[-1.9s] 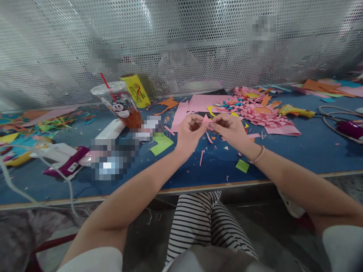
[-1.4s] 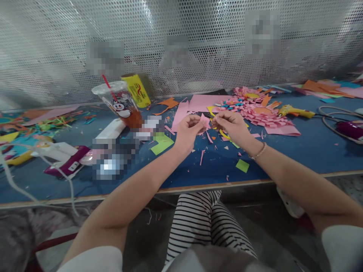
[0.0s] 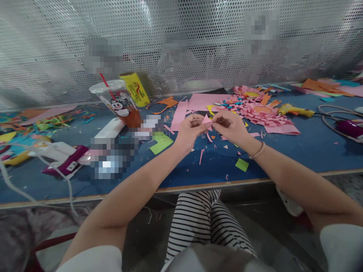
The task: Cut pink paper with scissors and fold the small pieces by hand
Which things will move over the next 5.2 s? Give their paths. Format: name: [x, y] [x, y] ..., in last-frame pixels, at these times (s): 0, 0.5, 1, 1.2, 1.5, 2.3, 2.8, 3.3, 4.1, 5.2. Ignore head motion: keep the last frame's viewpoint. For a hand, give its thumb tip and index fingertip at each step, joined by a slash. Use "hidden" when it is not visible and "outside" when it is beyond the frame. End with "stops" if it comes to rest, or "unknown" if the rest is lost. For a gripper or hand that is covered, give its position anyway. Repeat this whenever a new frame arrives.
small folded pink paper piece: [206, 121] [208, 122] [208, 122] [208, 122] [208, 121] [205, 121] [204, 121] [208, 127] [207, 129] [204, 127]
left hand: [212, 125]/[205, 120] [210, 124]/[205, 121] [210, 124]/[206, 121] [211, 124]/[206, 121] [210, 124]/[206, 121] [207, 123]/[204, 121] [209, 123]/[205, 122] [209, 128]/[206, 126] [207, 123]/[207, 127] [206, 129]/[205, 128]
right hand: [213, 125]/[213, 125] [214, 126]/[212, 127] [216, 126]/[211, 126] [216, 125]/[212, 126] [216, 126]/[210, 126] [215, 132]/[206, 130] [210, 121]/[212, 129] [209, 127]/[216, 134] [214, 133]/[219, 137] [207, 132]/[206, 132]

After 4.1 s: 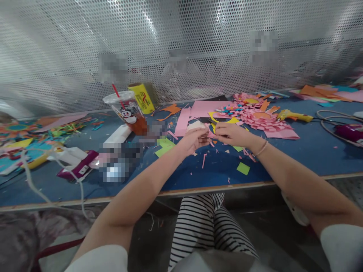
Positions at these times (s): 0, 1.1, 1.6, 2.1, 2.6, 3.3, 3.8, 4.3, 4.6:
small folded pink paper piece: [209, 134] [207, 132] [205, 129] stops
right hand: [216, 138]/[220, 141] [209, 137]/[209, 137] [209, 133]/[208, 127] [210, 133]/[209, 127] [211, 133]/[210, 126] [210, 133]/[211, 131] stops

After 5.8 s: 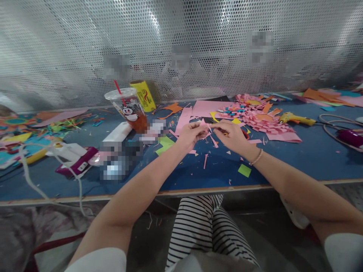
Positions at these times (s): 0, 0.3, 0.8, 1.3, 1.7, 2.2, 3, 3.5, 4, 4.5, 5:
small folded pink paper piece: [204, 125] [208, 128] [212, 132] [210, 129] [212, 129] [209, 128] [210, 133] [209, 134] [209, 136] [211, 131] [212, 130]
left hand: [208, 127]/[205, 128] [211, 134]/[208, 131] [212, 134]/[211, 129] [210, 133]/[207, 131] [210, 134]/[207, 132] [208, 130]/[204, 131] [214, 136]/[214, 136] [210, 138]/[213, 137] [209, 136]/[212, 135] [213, 131]/[212, 129] [214, 132]/[212, 131]
right hand: [215, 131]/[209, 130] [210, 132]/[215, 139] [214, 134]/[223, 138] [215, 128]/[215, 136] [211, 132]/[214, 138] [213, 130]/[212, 133] [213, 134]/[211, 135] [213, 136]/[211, 137] [216, 138]/[212, 139] [215, 131]/[212, 130] [213, 131]/[216, 132]

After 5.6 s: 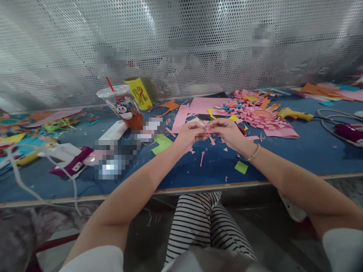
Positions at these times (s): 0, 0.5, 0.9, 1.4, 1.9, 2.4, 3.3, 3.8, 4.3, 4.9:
yellow and red handled scissors: [234, 129] [234, 129] [234, 129] [234, 129] [234, 129] [234, 129] [234, 129] [227, 133] [239, 114] [240, 108]
left hand: [207, 131]/[204, 130] [208, 130]/[204, 131] [207, 130]/[203, 130] [209, 129]/[206, 129] [208, 125]/[207, 127] [208, 125]/[208, 130] [192, 134]/[193, 133] [193, 138]/[198, 134] [189, 127]/[192, 127] [189, 133]/[187, 131]
right hand: [209, 130]/[208, 128] [208, 131]/[207, 129] [208, 129]/[207, 128] [207, 129]/[210, 127] [210, 127]/[208, 123] [208, 128]/[216, 135] [214, 134]/[212, 127] [220, 131]/[223, 126] [230, 115]/[235, 110] [237, 112]/[240, 103]

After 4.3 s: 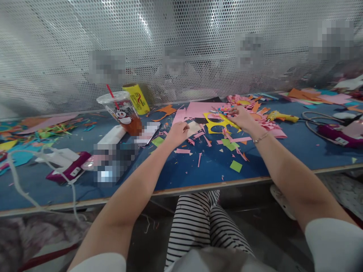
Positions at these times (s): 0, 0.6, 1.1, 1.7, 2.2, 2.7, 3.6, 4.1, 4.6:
yellow and red handled scissors: [230, 117] [231, 112] [230, 115] [229, 116] [224, 124] [226, 123] [227, 124] [229, 126] [232, 109]
long pink paper strip: [180, 118] [180, 118] [182, 120] [183, 120] [173, 118] [168, 122] [168, 122] [173, 120] [183, 116]
left hand: [186, 130]/[189, 130] [187, 136]/[184, 134] [183, 134]/[181, 134] [180, 133]/[178, 131] [165, 123]/[167, 114] [188, 134]/[188, 131] [188, 134]/[187, 127] [176, 133]/[182, 122] [176, 117]/[178, 115]
right hand: [224, 118]/[229, 113] [231, 115]/[233, 107] [231, 120]/[232, 113] [229, 118]/[232, 113] [228, 126]/[225, 124] [226, 120]/[224, 120] [229, 123]/[228, 121] [232, 131]/[235, 126] [223, 116]/[229, 116]

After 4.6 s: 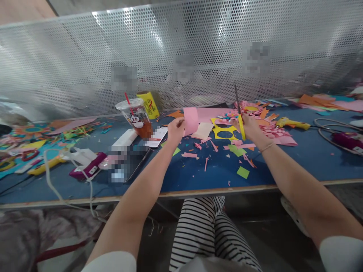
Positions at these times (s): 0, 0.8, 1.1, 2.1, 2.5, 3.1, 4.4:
yellow and red handled scissors: [240, 116] [218, 131] [218, 131] [217, 132] [216, 131] [217, 132] [234, 115]
long pink paper strip: [191, 121] [200, 123] [201, 123] [202, 126] [203, 126] [204, 128] [202, 124]
left hand: [185, 122]/[187, 120] [196, 125]/[193, 120] [197, 125]/[193, 120] [199, 126]/[193, 120] [201, 127]/[188, 121] [203, 128]/[190, 122] [197, 128]/[189, 133]
right hand: [231, 121]/[237, 122] [218, 137]/[221, 134] [217, 137]/[218, 135] [218, 140]/[217, 134] [217, 138]/[218, 136] [216, 141]/[219, 138] [223, 124]/[232, 123]

